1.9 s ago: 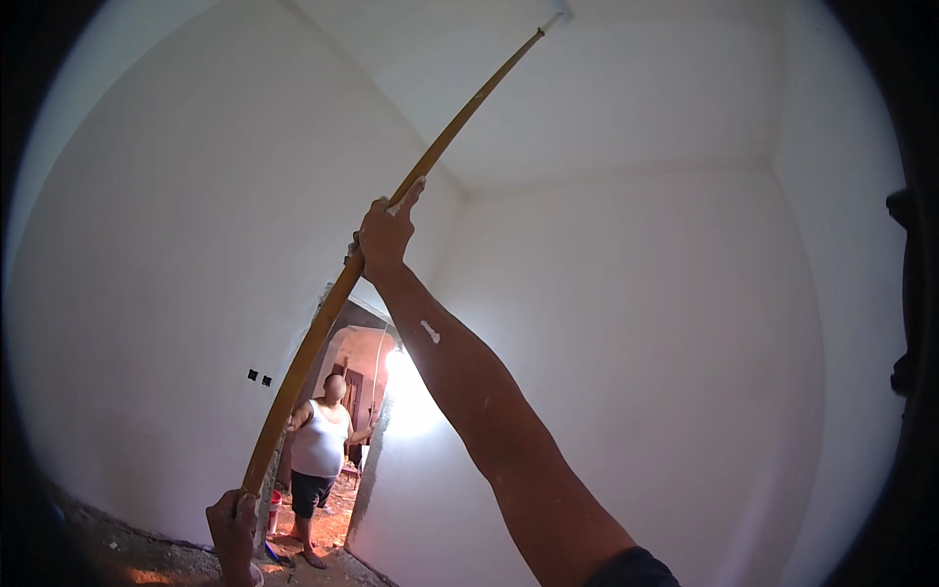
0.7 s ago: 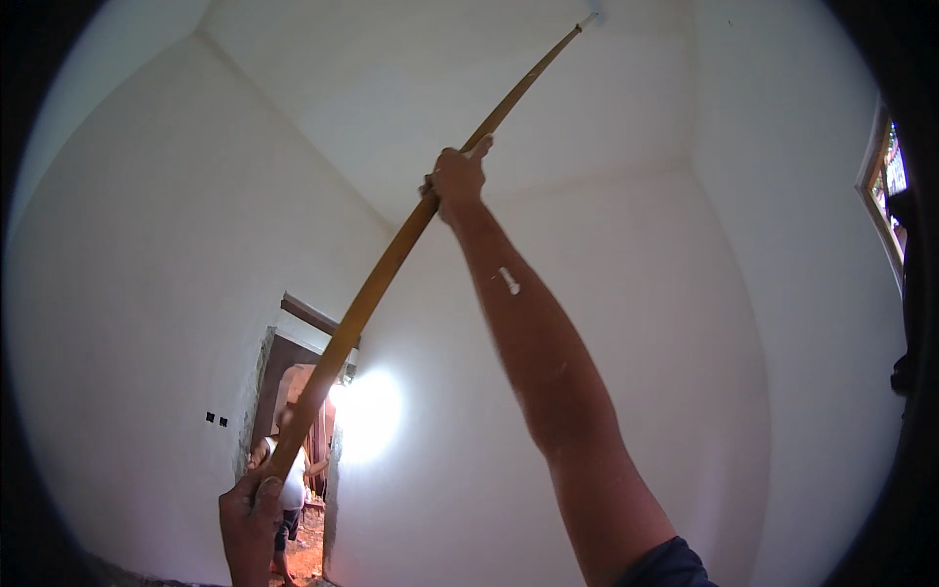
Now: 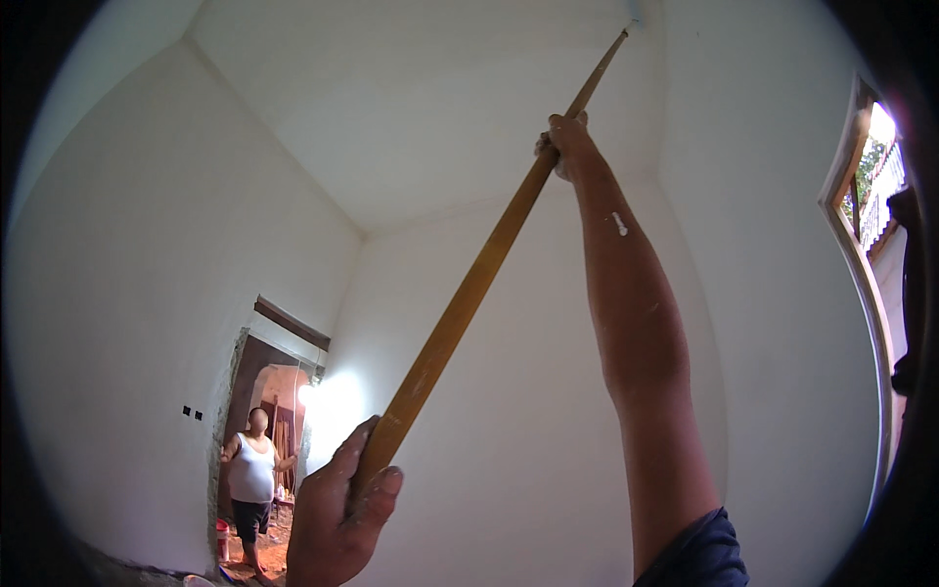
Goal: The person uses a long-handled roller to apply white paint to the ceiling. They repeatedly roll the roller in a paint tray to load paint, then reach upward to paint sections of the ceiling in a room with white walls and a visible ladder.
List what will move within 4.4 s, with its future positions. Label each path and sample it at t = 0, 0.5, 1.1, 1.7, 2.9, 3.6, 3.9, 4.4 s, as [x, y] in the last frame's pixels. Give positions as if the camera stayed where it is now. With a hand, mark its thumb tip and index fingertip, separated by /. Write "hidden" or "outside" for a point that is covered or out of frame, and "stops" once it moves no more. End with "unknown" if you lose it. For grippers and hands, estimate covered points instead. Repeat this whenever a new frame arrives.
paint roller with long wooden handle: [555, 144] [571, 153] [462, 188] [480, 169] [461, 150] [429, 176] [403, 195] [333, 217]
left hand: [396, 473]/[376, 430] [409, 464]/[378, 421] [300, 463]/[294, 457] [356, 481]/[345, 484] [330, 374]/[331, 382] [306, 402]/[307, 365] [285, 412]/[286, 382] [236, 419]/[239, 413]
right hand: [546, 121]/[580, 115] [559, 126]/[587, 120] [445, 178]/[485, 168] [447, 179]/[472, 179] [452, 150]/[489, 140] [477, 125]/[501, 115] [452, 143]/[470, 138] [351, 195]/[394, 178]

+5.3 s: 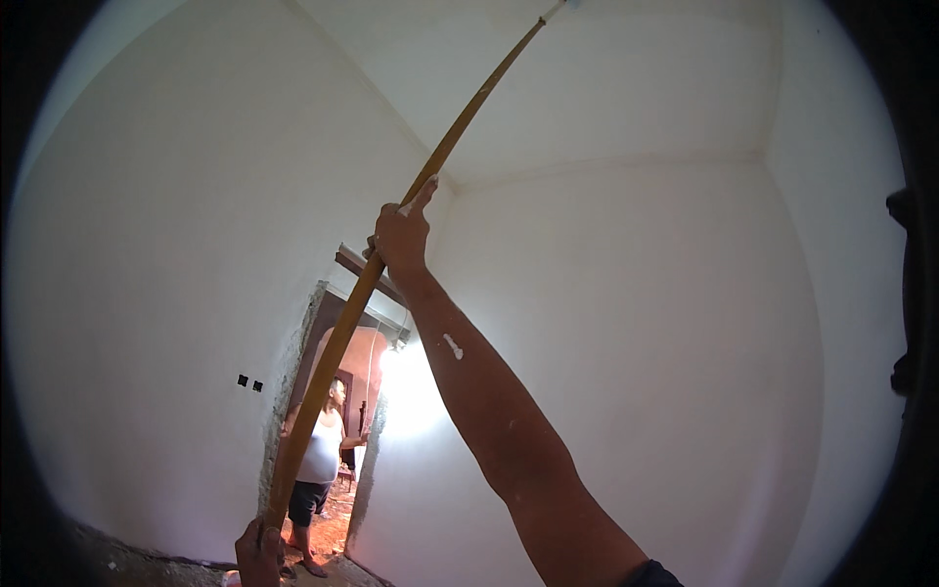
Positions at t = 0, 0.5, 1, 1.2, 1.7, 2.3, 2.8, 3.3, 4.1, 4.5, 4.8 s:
paint roller with long wooden handle: [406, 204] [392, 203] [402, 195] [404, 199] [407, 194] [370, 235] [380, 248] [329, 261] [292, 294] [286, 298] [287, 318]
left hand: [273, 528]/[280, 521] [243, 521]/[236, 510] [266, 493]/[257, 476] [277, 482]/[269, 465] [300, 465]/[301, 457] [293, 477]/[297, 459] [292, 481]/[300, 464] [268, 476]/[271, 476] [253, 476]/[258, 482] [254, 470]/[258, 473] [263, 509]/[260, 511]
right hand: [388, 209]/[438, 188] [369, 201]/[410, 186] [383, 200]/[427, 186] [393, 199]/[442, 182] [405, 194]/[456, 175] [410, 189]/[471, 162] [442, 176]/[491, 151] [342, 243]/[389, 219] [293, 291]/[301, 288] [287, 294]/[309, 279] [279, 321]/[301, 304]

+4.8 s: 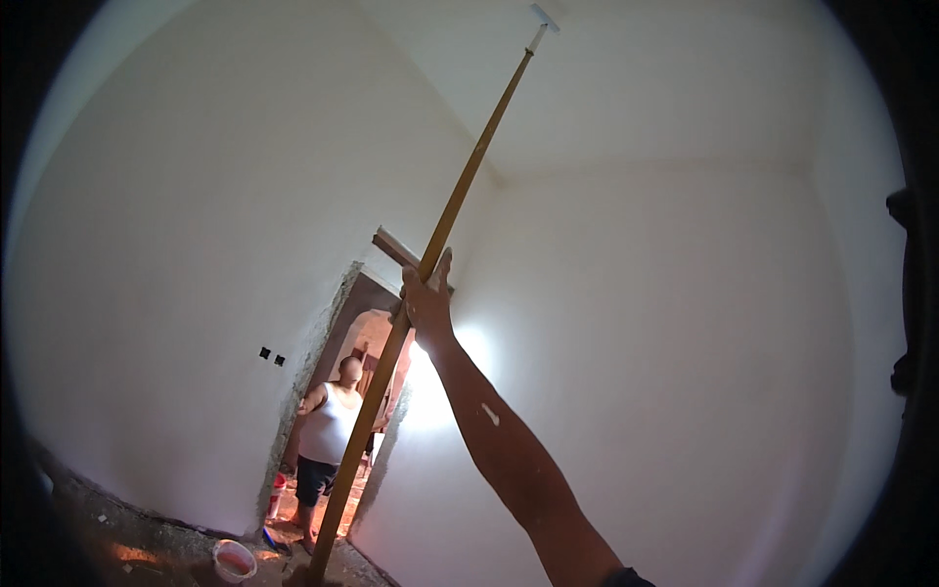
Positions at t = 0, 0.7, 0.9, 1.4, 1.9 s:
paint roller with long wooden handle: [427, 264] hidden hidden outside outside

